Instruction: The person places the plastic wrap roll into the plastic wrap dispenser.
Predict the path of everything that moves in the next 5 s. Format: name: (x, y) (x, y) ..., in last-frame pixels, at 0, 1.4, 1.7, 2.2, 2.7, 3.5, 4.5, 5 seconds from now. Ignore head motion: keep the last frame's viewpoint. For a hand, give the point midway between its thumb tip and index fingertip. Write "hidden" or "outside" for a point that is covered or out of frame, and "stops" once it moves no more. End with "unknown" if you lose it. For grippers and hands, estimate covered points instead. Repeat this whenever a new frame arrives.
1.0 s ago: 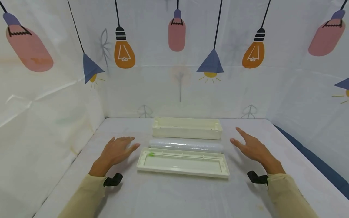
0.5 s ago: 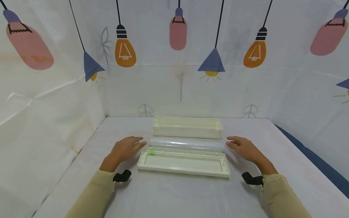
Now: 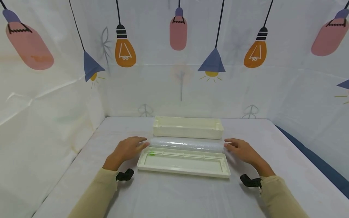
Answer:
plastic wrap roll: (187, 145) (187, 144) (187, 145) (187, 144) (187, 144) (187, 144) (188, 139) (189, 133)
left hand: (147, 143) (150, 144) (150, 144) (153, 142) (153, 142) (153, 140) (154, 135) (154, 130)
right hand: (226, 145) (224, 150) (224, 151) (223, 152) (222, 153) (224, 149) (224, 144) (225, 139)

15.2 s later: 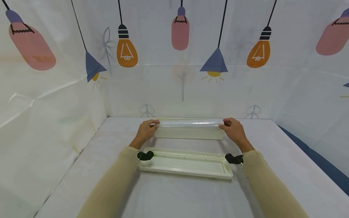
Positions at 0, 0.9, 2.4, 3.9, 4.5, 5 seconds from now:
left hand: (159, 125) (157, 125) (147, 148) stops
right hand: (224, 123) (228, 127) (228, 149) (225, 154) (227, 152) (229, 149)

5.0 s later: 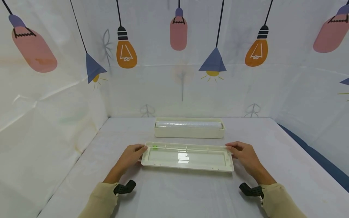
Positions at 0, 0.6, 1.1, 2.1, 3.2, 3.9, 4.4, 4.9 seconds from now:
cream dispenser lid with green label: (187, 157) (187, 156) (187, 153) (185, 149) (187, 145) stops
left hand: (146, 149) (146, 147) (147, 144) (143, 140) (144, 138) (144, 138) stops
right hand: (228, 147) (229, 145) (231, 142) (227, 143) (231, 139) stops

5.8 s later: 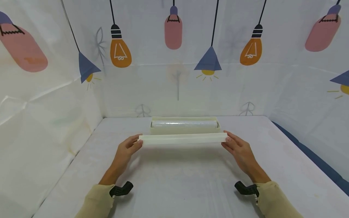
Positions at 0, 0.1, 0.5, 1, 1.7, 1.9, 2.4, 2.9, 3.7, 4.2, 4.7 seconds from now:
cream dispenser lid with green label: (183, 139) (183, 139) (183, 137) (184, 133) (187, 128) (187, 126) (187, 123) (185, 120) stops
left hand: (141, 139) (141, 139) (143, 137) (144, 135) (149, 131) (150, 130) (150, 127) (152, 125) stops
right hand: (228, 136) (228, 135) (228, 134) (227, 133) (226, 132) (225, 131) (222, 127) (221, 125) stops

